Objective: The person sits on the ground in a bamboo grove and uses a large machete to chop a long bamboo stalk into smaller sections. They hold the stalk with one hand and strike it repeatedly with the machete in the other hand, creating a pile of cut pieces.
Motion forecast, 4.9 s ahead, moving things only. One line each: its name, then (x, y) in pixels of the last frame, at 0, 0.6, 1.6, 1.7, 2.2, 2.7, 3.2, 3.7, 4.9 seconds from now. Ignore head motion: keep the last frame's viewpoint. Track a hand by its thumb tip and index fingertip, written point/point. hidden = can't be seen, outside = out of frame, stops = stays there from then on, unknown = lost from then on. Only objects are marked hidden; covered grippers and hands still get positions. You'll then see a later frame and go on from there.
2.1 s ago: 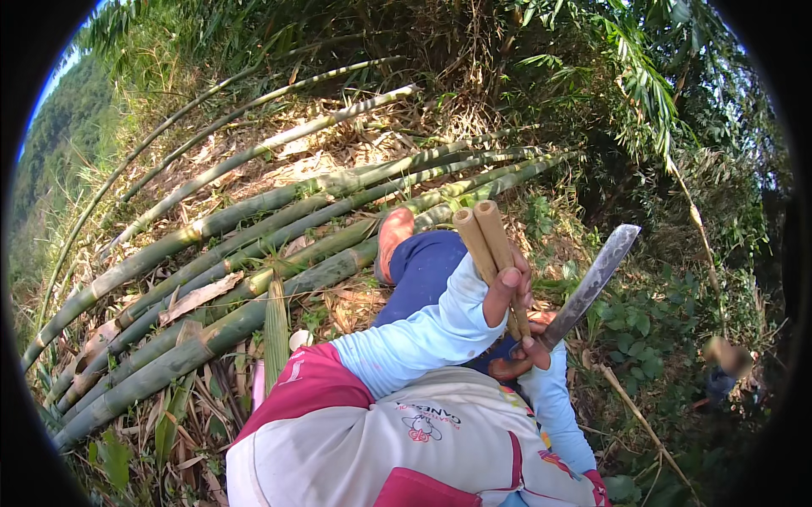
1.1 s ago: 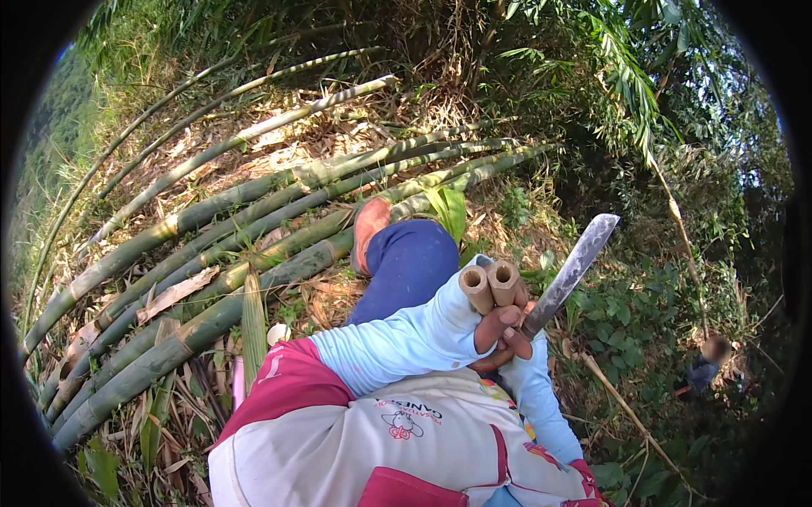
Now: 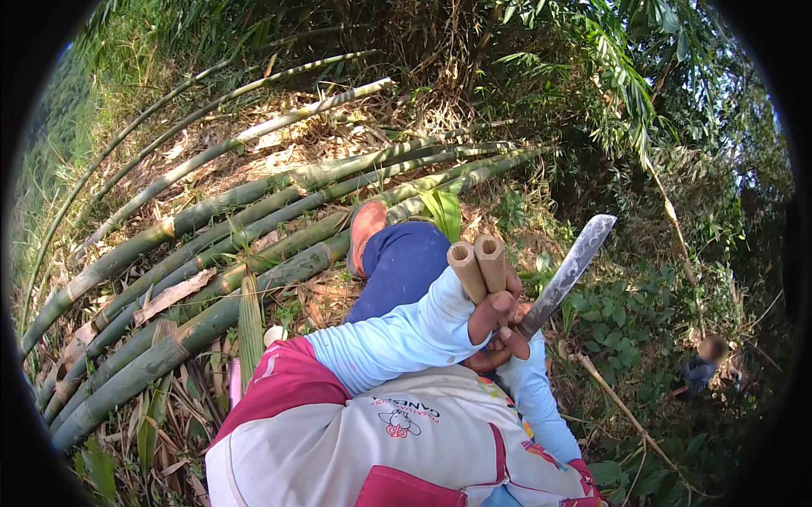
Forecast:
machete: (563, 279) (562, 280) (561, 278) (559, 278) (554, 299) (466, 266) (457, 274) (453, 293) (594, 259)
longer dry bamboo stick: (496, 276) (486, 266) (478, 255) (471, 244) (397, 174) (441, 196) (449, 207) (456, 217) (453, 218)
shorter dry bamboo stick: (472, 279) (466, 269) (457, 254) (452, 246) (387, 183) (429, 204) (436, 213) (442, 222) (429, 221)
left hand: (505, 298)/(508, 287) (495, 281)/(502, 273) (489, 263)/(494, 254) (475, 242)/(482, 239) (328, 139)/(340, 144) (386, 135)/(389, 154) (398, 141)/(401, 160) (412, 155)/(415, 170) (398, 176)/(403, 189)
right hand: (503, 330)/(511, 315) (503, 330)/(503, 316) (502, 329)/(503, 317) (502, 327)/(503, 316) (493, 345)/(499, 337) (488, 298)/(503, 281) (494, 287)/(509, 274) (505, 267)/(508, 269) (522, 271)/(522, 256)

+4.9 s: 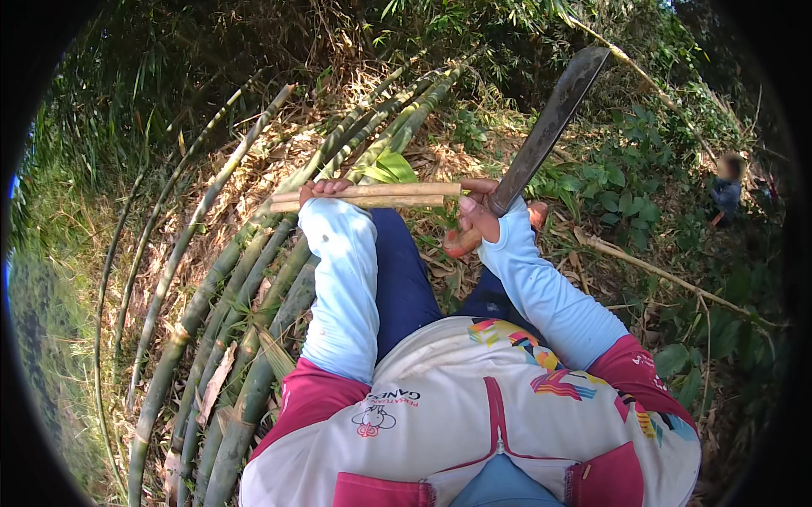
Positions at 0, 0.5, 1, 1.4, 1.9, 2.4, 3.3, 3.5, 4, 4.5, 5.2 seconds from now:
machete: (535, 146) (545, 135) (574, 149) (573, 159) (606, 175) (596, 173) (663, 195) (667, 198) (647, 181) (610, 101) (550, 260)
longer dry bamboo stick: (368, 190) (373, 184) (426, 157) (438, 178) (467, 191) (448, 211) (510, 239) (535, 237) (519, 251) (553, 211) (472, 232)
shorter dry bamboo stick: (358, 203) (342, 225) (213, 342) (282, 343) (302, 341) (300, 332) stops
left hand: (304, 183)/(312, 192) (284, 188)/(308, 171) (180, 315)/(190, 305) (261, 334)/(258, 333) (256, 341)/(267, 341) (189, 304)/(225, 245) (323, 241)/(324, 239) (312, 211)/(312, 197) (344, 195)/(343, 166) (543, 229)/(544, 207) (498, 167)/(507, 173)
right hand: (461, 201)/(459, 184) (473, 179)/(471, 176) (534, 160)/(531, 162) (534, 176)/(532, 177) (569, 194)/(563, 196) (556, 199)/(553, 194) (593, 240)/(592, 235) (601, 243)/(601, 239) (585, 246)/(583, 242) (579, 211)/(581, 207) (539, 292)/(545, 280)

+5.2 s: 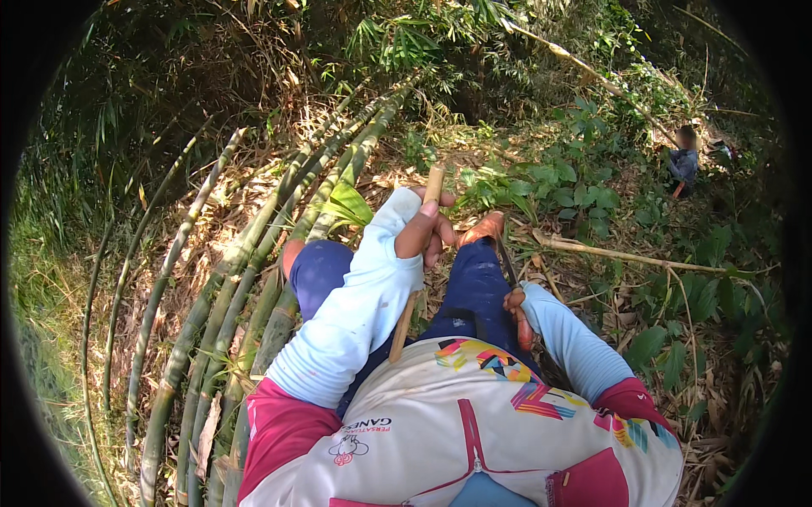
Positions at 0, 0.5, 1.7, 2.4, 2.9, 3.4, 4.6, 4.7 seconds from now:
machete: (510, 269) (478, 238) (449, 199) (314, 256) (309, 271) (307, 273) (313, 278) (313, 277)
longer dry bamboo stick: (417, 264) (380, 259) (279, 310) (315, 228) (324, 234) (326, 233) (314, 260) (313, 259)
left hand: (433, 198)/(446, 200) (382, 186)/(394, 196) (257, 249)/(270, 255) (317, 233)/(321, 245) (325, 245)/(327, 251) (329, 253)/(328, 256) (331, 273)/(323, 265) (329, 272)/(322, 264)
right hand: (503, 302)/(508, 289) (493, 292)/(504, 268) (482, 269)/(495, 256) (379, 224)/(375, 220) (376, 228)/(373, 223) (371, 231)/(368, 225) (380, 240)/(381, 232) (380, 239)/(382, 232)

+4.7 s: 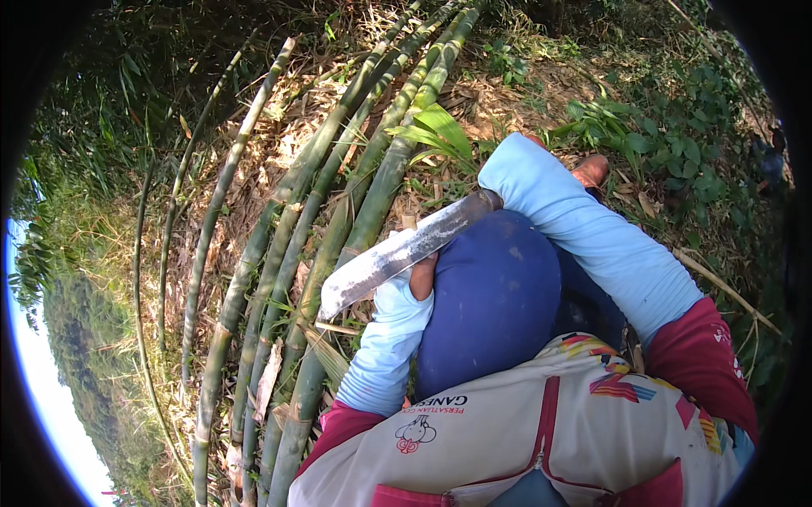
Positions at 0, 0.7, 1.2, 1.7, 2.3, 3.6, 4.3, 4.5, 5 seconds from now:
machete: (409, 247) (509, 154) (591, 86) (423, 208) (406, 218) (416, 220) (556, 99) (519, 135) (402, 198)
longer dry bamboo stick: (410, 223) (408, 332) (423, 223) (440, 166) (434, 170) (411, 201) (409, 221) (417, 212) (418, 224)
left hand: (432, 245)/(420, 229) (426, 289)/(419, 287) (428, 170)/(434, 176) (444, 189)/(452, 183) (420, 192)/(440, 203) (426, 219)/(425, 213) (394, 175)/(415, 175) (408, 174)/(423, 174) (410, 176)/(427, 186)
right hand: (503, 206)/(505, 194) (544, 211)/(546, 212) (593, 178)/(603, 164) (515, 185)/(512, 172) (498, 178)/(498, 169) (500, 196)/(504, 182) (577, 200)/(586, 177) (567, 208)/(568, 189) (487, 180)/(498, 173)

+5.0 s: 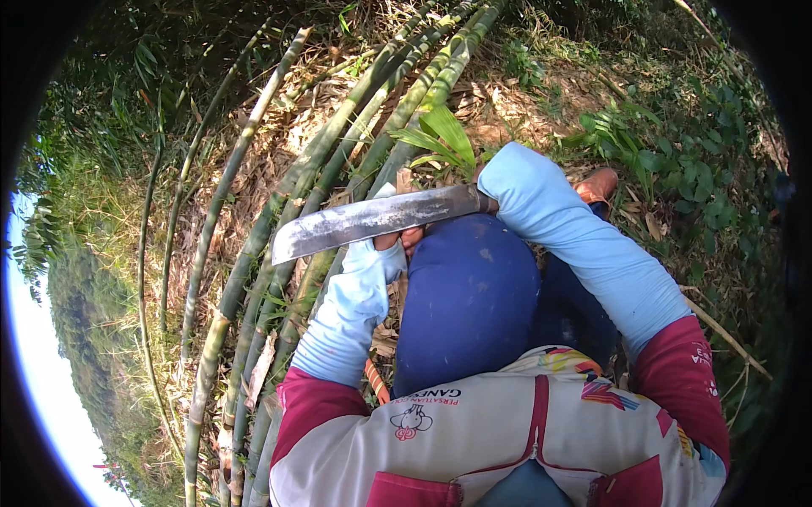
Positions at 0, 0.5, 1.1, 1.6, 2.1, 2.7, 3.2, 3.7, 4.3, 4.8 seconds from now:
machete: (387, 215) (380, 224) (387, 235) (547, 170) (439, 180) (378, 225) (382, 233) (481, 132) (416, 189) (373, 227)
longer dry bamboo stick: (403, 241) (411, 186) (407, 202) (328, 314) (402, 245) (409, 188) (413, 195) (341, 301) (394, 252) (408, 187)
left hand: (398, 191)/(416, 201) (407, 208)/(413, 208) (412, 224)/(415, 214) (320, 266)/(336, 262) (393, 197)/(406, 201) (398, 211)/(399, 207) (406, 218)/(410, 213) (353, 286)/(349, 265) (385, 201)/(399, 203) (400, 205)/(404, 208)
right hand: (476, 202)/(489, 195) (477, 197)/(480, 191) (483, 212)/(485, 201) (580, 206)/(577, 213) (519, 209)/(520, 200) (462, 204)/(472, 193) (475, 210)/(476, 199) (521, 196)/(527, 192) (505, 209)/(510, 199) (458, 204)/(469, 191)

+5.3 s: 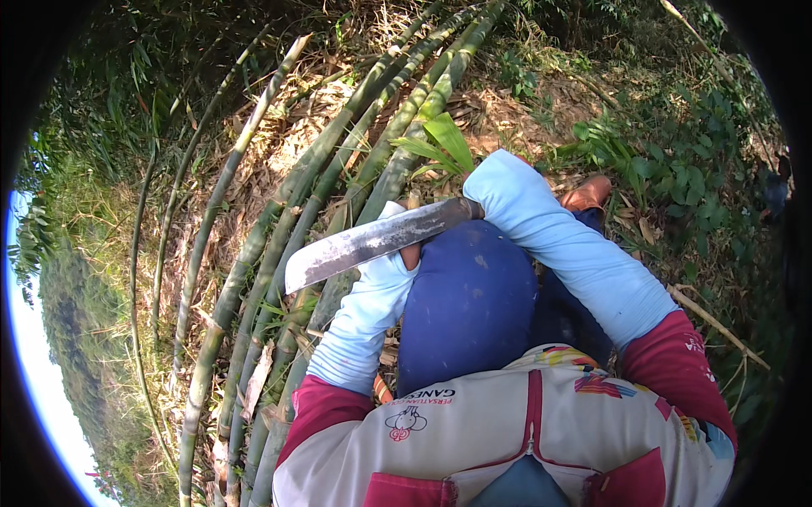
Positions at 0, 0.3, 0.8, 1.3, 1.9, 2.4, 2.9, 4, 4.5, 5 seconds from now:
machete: (387, 236) (390, 238) (534, 151) (437, 186) (377, 226) (379, 241) (514, 145) (375, 227) (376, 228) (381, 235)
longer dry bamboo stick: (414, 200) (386, 219) (348, 300) (400, 257) (409, 191) (374, 254) (341, 317) hidden hidden hidden
left hand: (412, 217)/(412, 220) (387, 244)/(393, 237) (343, 261)/(358, 258) (395, 198)/(407, 207) (410, 212)/(405, 217) (419, 230)/(417, 223) (356, 288)/(354, 275) (406, 211)/(407, 212) (408, 222)/(399, 201) (418, 253)/(412, 245)
right hand: (477, 215)/(480, 205) (485, 215)/(486, 206) (571, 195)/(573, 200) (506, 221)/(515, 207) (469, 204)/(474, 197) (470, 205)/(471, 196) (542, 200)/(548, 201) (469, 201)/(468, 196) (467, 200)/(468, 195) (475, 206)/(479, 199)

